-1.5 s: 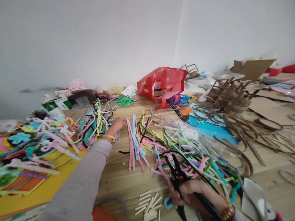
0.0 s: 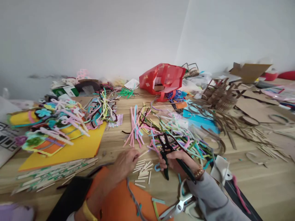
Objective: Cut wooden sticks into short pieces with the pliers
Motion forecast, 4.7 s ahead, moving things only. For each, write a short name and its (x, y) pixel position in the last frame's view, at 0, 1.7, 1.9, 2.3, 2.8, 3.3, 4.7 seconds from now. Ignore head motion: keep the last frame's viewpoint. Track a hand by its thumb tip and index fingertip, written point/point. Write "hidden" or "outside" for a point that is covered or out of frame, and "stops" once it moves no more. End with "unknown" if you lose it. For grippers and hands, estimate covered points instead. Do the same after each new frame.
green-handled pliers: (168, 151) (168, 153) (167, 153) (166, 153) (166, 154) (168, 152) (164, 172)
short wooden stick: (143, 154) (149, 159) (149, 159) (148, 159) (149, 160) (148, 160) (153, 169)
right hand: (168, 157)/(164, 159) (169, 158)/(159, 157) (168, 159)/(157, 158) (167, 159)/(157, 158) (167, 159)/(156, 159) (169, 158)/(161, 161) (157, 187)/(155, 181)

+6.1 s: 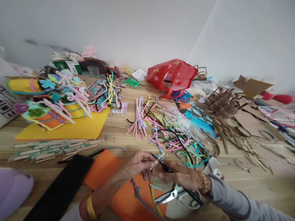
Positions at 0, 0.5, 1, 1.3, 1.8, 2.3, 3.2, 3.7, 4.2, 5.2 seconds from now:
green-handled pliers: (166, 168) (166, 169) (166, 168) (166, 169) (167, 170) (164, 169) (162, 166) (162, 163) (161, 157) (164, 155)
left hand: (159, 165)/(157, 168) (159, 161)/(152, 172) (159, 163)/(152, 173) (160, 163)/(153, 173) (160, 166)/(154, 174) (159, 165)/(151, 174) (154, 161)/(148, 170) (151, 159)/(151, 166) (149, 157)/(151, 161) (141, 139)/(141, 146)
right hand: (159, 177)/(155, 172) (157, 176)/(151, 169) (158, 177)/(155, 175) (158, 176)/(157, 175) (158, 177)/(154, 177) (156, 178)/(156, 175) (159, 175)/(163, 177) (159, 173)/(163, 175) (160, 167)/(163, 168) (163, 163)/(165, 167)

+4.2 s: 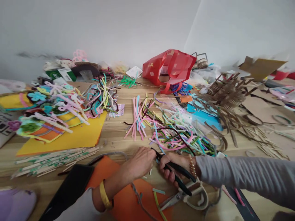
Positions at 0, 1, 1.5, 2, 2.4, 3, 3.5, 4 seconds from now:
green-handled pliers: (162, 160) (164, 157) (170, 146) (173, 145) (172, 146) stops
left hand: (149, 161)/(152, 164) (139, 143)/(140, 150) (142, 154)/(144, 156) (147, 168)/(146, 156) (145, 165)/(148, 159) (103, 151)/(104, 154) (90, 153)/(92, 155) (97, 148)/(97, 150)
right hand: (162, 170)/(165, 171) (164, 167)/(166, 171) (171, 153)/(166, 157) (173, 152)/(166, 153) (173, 153)/(166, 155) (171, 154)/(165, 157) (171, 153)/(165, 156) (171, 153)/(165, 154)

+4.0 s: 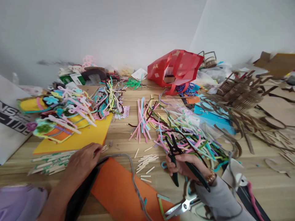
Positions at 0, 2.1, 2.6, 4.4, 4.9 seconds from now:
long wooden stick: (103, 149) (136, 175) (136, 175) (136, 175) hidden
short wooden stick: hidden hidden (149, 150) (161, 164) (161, 164)

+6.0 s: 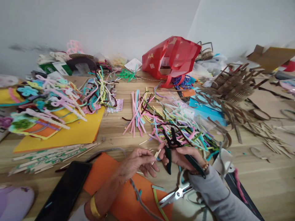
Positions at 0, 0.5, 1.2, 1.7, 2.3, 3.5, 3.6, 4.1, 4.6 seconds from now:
green-handled pliers: (173, 144) (174, 143) (172, 158) (169, 160) (168, 160) (173, 154) (173, 153) (175, 152) (182, 145)
short wooden stick: (156, 156) (157, 155) (159, 153) (159, 156) (157, 156) (164, 148) (164, 146) (165, 145) (149, 138)
left hand: (158, 159)/(155, 163) (158, 159)/(157, 164) (163, 158)/(159, 164) (162, 159)/(159, 169) (160, 159)/(156, 169) (165, 149)/(162, 156) (166, 148)/(162, 156) (169, 145)/(163, 153) (153, 140)/(151, 148)
right hand: (179, 150)/(164, 150) (178, 148)/(162, 150) (166, 170)/(159, 160) (163, 172)/(157, 161) (161, 172)/(158, 164) (168, 162)/(163, 152) (169, 161)/(163, 156) (172, 158)/(170, 158) (180, 148)/(175, 151)

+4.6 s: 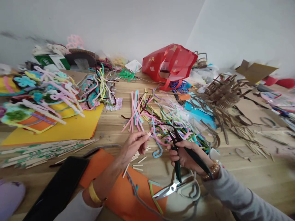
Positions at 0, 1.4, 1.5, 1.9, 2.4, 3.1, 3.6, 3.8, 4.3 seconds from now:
green-handled pliers: (178, 142) (171, 128) (174, 124) (173, 126) (171, 129) stops
short wooden stick: (149, 134) (150, 141) (147, 140) (141, 140) hidden hidden hidden hidden hidden
left hand: (153, 137)/(150, 144) (151, 143)/(153, 147) (147, 143)/(148, 146) (141, 146)/(143, 148) (131, 155)/(129, 159) (134, 144)/(136, 145) (136, 141)/(139, 143) (139, 140)/(140, 142) (139, 140)/(141, 140)
right hand: (176, 145)/(172, 148) (182, 133)/(160, 129) (186, 130)/(164, 126) (189, 133)/(163, 130) (188, 139)/(162, 134) (187, 139)/(161, 134) stops

